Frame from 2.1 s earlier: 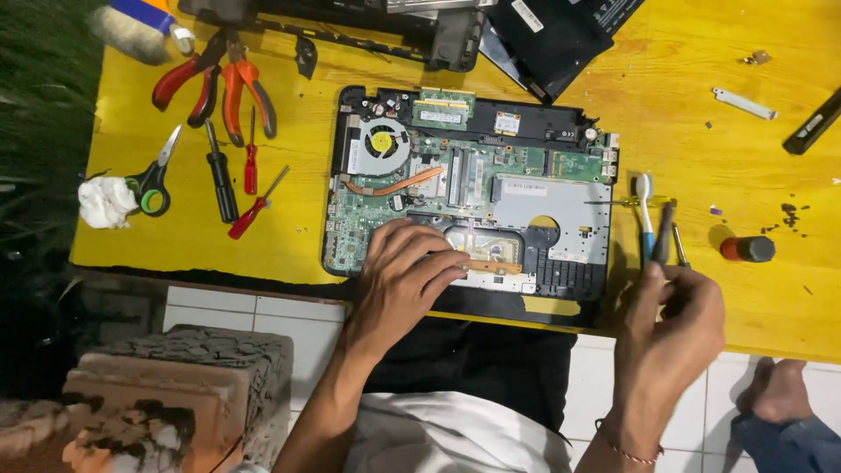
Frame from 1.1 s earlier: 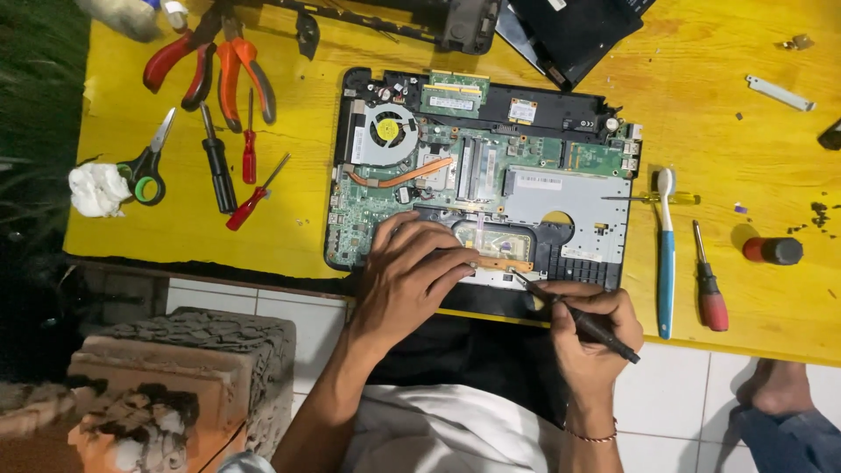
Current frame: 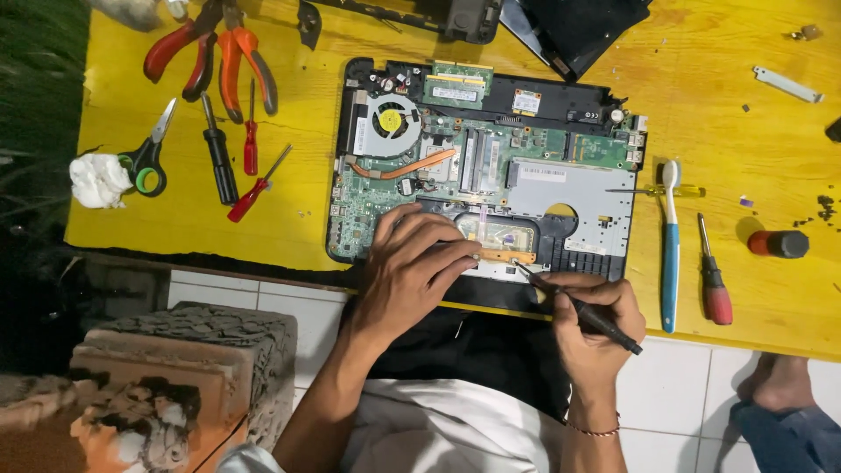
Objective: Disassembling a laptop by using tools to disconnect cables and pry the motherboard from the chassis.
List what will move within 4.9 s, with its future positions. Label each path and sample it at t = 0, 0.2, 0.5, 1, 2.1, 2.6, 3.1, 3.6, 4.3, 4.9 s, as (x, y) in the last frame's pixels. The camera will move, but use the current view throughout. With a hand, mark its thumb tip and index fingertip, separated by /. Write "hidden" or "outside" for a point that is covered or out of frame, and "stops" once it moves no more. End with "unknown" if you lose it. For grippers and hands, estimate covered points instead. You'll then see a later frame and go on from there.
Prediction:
black-handled precision screwdriver: (581, 311) (581, 310) (594, 295) (556, 288) (588, 308) (577, 316) stops
narrow orange circuit board strip: (502, 255) (502, 254) (502, 257) (502, 256) (521, 257) stops
left hand: (475, 256)/(478, 246) (476, 257)/(478, 247) (475, 259)/(480, 248) (477, 258)/(482, 249) (519, 264)/(521, 248) (512, 259)/(518, 250) stops
right hand: (559, 293)/(579, 304) (560, 292)/(579, 304) (586, 296)/(569, 264) (527, 264)/(539, 274) (558, 283)/(577, 278) (542, 293)/(553, 299) stops

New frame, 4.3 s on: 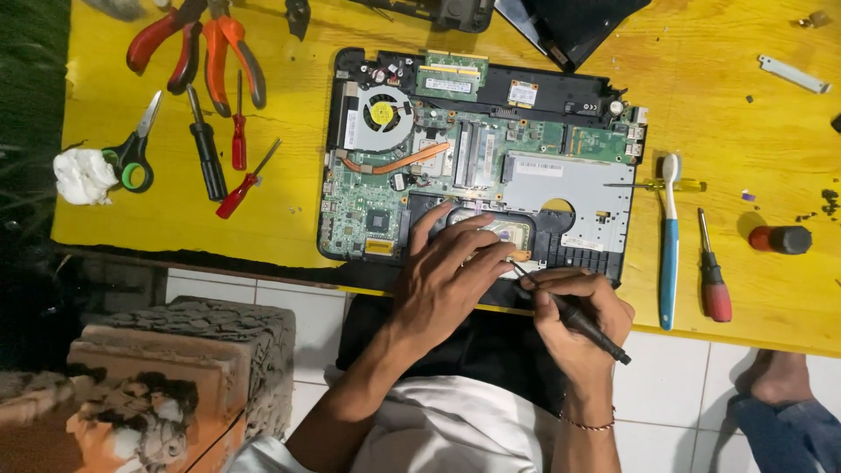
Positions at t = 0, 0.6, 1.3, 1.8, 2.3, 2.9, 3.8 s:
black-handled precision screwdriver: (570, 314) (573, 315) (574, 314) (572, 312) (583, 311) (567, 299) (567, 290)
right hand: (536, 289)/(548, 293) (541, 288)/(553, 294) (540, 287)/(546, 294) (541, 285)/(547, 292) (552, 285)/(559, 286) (522, 263)/(539, 278) (521, 249)/(549, 265)

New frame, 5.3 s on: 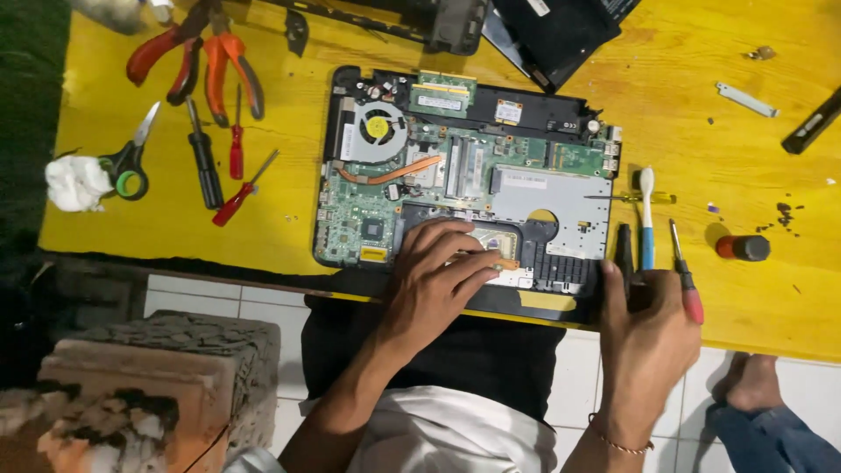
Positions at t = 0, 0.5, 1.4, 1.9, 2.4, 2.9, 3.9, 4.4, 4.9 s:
blue and white toothbrush: (647, 244) (648, 248) (542, 301) (542, 304) (496, 310) (492, 314) (491, 317) (671, 302) (655, 274)
narrow orange circuit board strip: (506, 264) (504, 265) (482, 261) stops
left hand: (495, 269)/(497, 255) (490, 265)/(496, 257) (494, 267)/(491, 231) (466, 270)/(455, 255) (441, 264)/(443, 256) (438, 261)/(437, 262) stops
right hand: (607, 263)/(632, 285) (648, 271)/(665, 269) (556, 342)/(555, 308) (554, 342)/(553, 309) (506, 350)/(511, 312) (498, 352)/(503, 315) (493, 347)/(497, 316) (659, 317)/(688, 308) (613, 280)/(628, 289)

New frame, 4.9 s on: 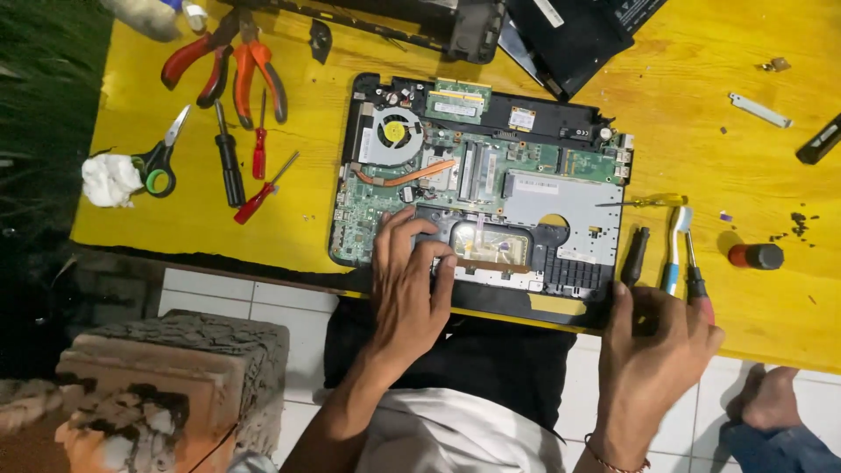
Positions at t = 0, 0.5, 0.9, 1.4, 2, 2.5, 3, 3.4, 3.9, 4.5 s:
black-handled precision screwdriver: (631, 271) (656, 286) (528, 287) (520, 279) (528, 279) (531, 299) stops
left hand: (449, 259)/(447, 260) (450, 260)/(447, 256) (452, 259)/(449, 263) (456, 254)/(458, 251) (473, 258)/(473, 247) stops
right hand: (624, 285)/(639, 294) (629, 288)/(630, 294) (504, 265)/(502, 261) (489, 261)/(490, 254) (505, 265)/(502, 253) (510, 289)/(521, 289) (503, 286)/(508, 286) stops

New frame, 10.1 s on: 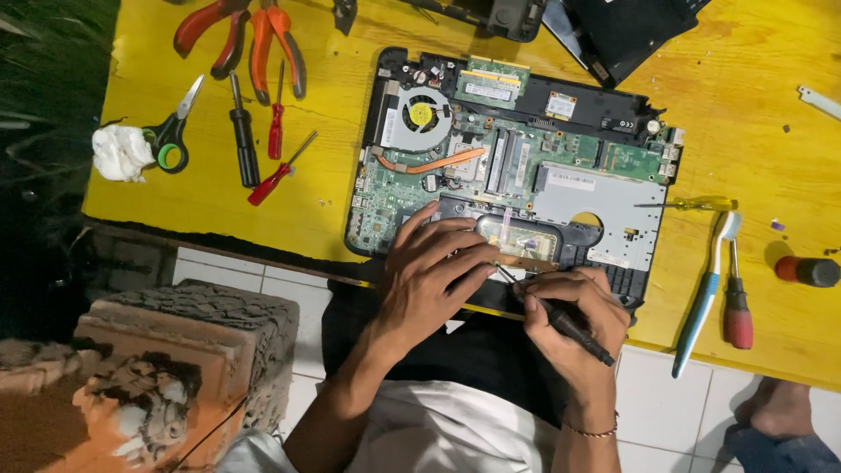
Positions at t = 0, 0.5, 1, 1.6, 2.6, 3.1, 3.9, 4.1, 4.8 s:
right hand: (527, 291)/(533, 300) (524, 290)/(531, 298) (533, 289)/(540, 289) (540, 279)/(548, 277) (530, 293)/(533, 294) stops

